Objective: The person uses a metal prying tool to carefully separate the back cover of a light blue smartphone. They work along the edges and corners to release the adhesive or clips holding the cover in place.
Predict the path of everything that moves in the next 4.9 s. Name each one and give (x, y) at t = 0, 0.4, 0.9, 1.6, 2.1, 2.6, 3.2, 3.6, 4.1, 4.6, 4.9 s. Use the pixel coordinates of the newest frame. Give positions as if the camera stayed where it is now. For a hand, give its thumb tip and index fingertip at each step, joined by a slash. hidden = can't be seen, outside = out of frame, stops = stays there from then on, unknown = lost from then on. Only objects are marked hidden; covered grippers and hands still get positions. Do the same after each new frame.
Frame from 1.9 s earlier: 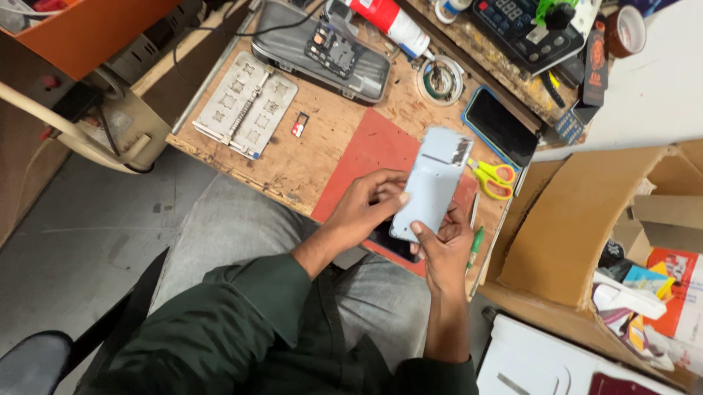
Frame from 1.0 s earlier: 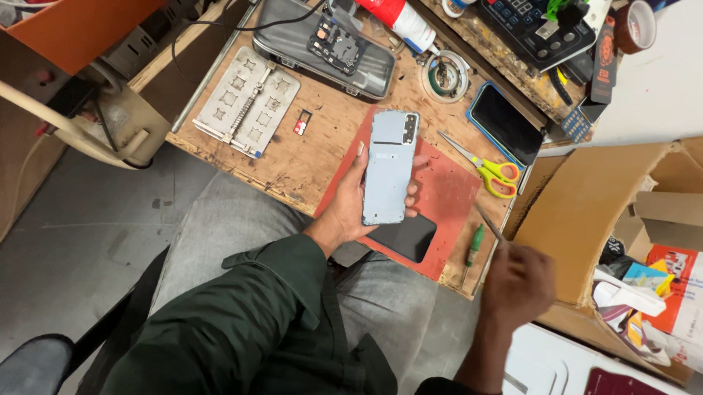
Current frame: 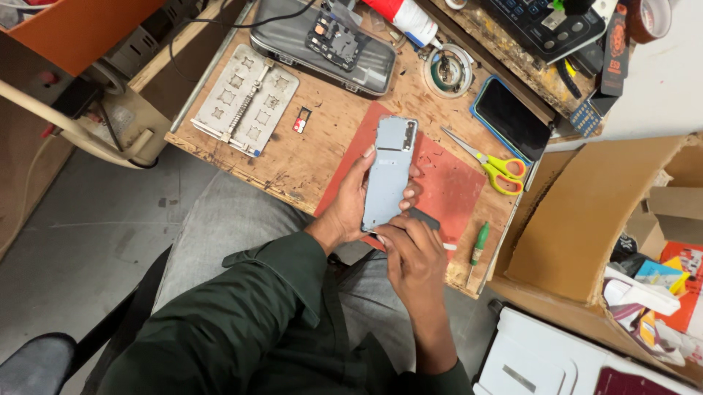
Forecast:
thin metal prying tool: (411, 238) (408, 233) (399, 251) (402, 249) (405, 251) (409, 246) (397, 250) (397, 253) stops
right hand: (385, 237)/(380, 229) (380, 237)/(374, 230) (378, 243)/(381, 234) (386, 245)/(377, 229) (389, 246)/(378, 228) (384, 243)/(375, 230) (382, 240)/(381, 233) (381, 236)/(379, 233) (378, 241)/(375, 237) (380, 242)/(381, 240) (375, 247)/(381, 242)

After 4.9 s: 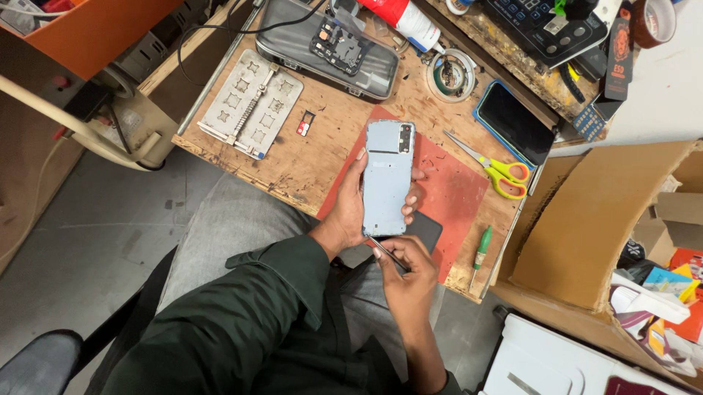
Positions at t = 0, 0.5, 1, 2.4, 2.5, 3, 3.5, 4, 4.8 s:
thin metal prying tool: (395, 260) (399, 264) (411, 265) (376, 261) (376, 261) (374, 260) (374, 260) (375, 261) (382, 259)
left hand: (361, 150)/(421, 177) (363, 150)/(428, 178) (365, 147)/(432, 177) (334, 146)/(403, 171) (335, 146)/(402, 170) (338, 146)/(402, 171) (343, 146)/(407, 172) (348, 147)/(410, 173) (352, 149)/(408, 179)
right hand: (377, 249)/(384, 244) (381, 248)/(384, 243) (397, 250)/(398, 243) (374, 253)/(371, 243) (375, 255)/(368, 243) (365, 251)/(368, 245) (369, 250)/(370, 249) (372, 247)/(364, 247) (379, 248)/(373, 244)

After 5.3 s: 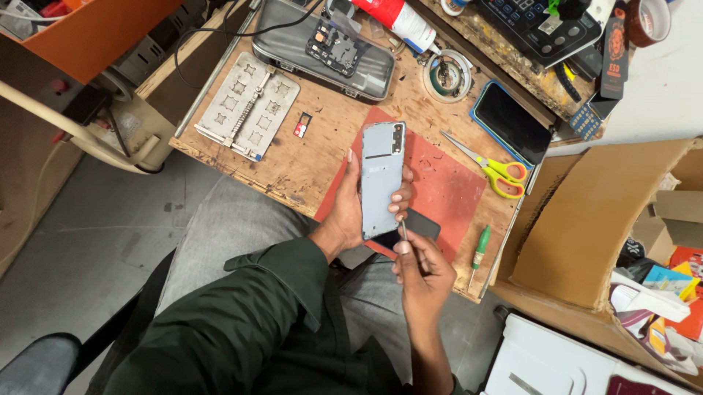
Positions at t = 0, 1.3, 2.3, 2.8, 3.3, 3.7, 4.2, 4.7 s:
light blue smartphone back cover: (381, 180) (404, 194) (352, 171) stops
thin metal prying tool: (411, 252) (448, 255) (403, 250) (388, 253) (390, 255) (395, 253) (399, 253) (391, 257)
left hand: (345, 149)/(406, 178) (335, 171)/(412, 168) (351, 157)/(376, 188) (345, 158)/(371, 188) (345, 157)/(372, 189) (347, 158)/(374, 190) (348, 158)/(375, 191) (342, 156)/(374, 190)
right hand: (404, 246)/(404, 231) (427, 244)/(453, 222) (393, 243)/(394, 233) (378, 246)/(378, 239) (379, 248)/(385, 234) (387, 247)/(389, 229) (391, 245)/(394, 237) (392, 251)/(384, 235)

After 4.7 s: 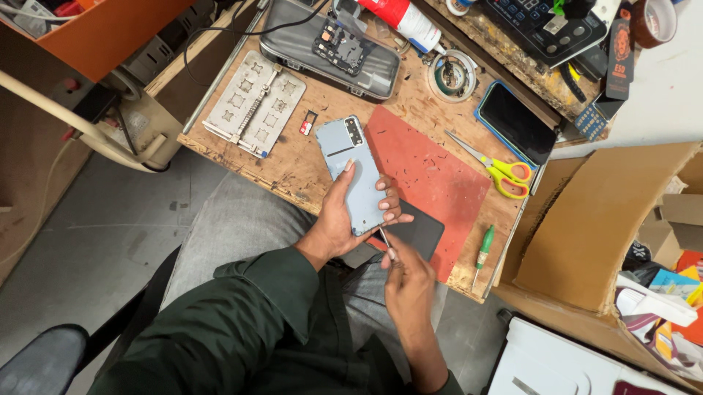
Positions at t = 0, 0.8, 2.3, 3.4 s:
thin metal prying tool: (395, 258) (394, 257) (410, 260) (379, 267)
right hand: (396, 251)/(388, 236) (387, 244)/(391, 239) (398, 247)/(402, 240) (370, 255)/(368, 245)

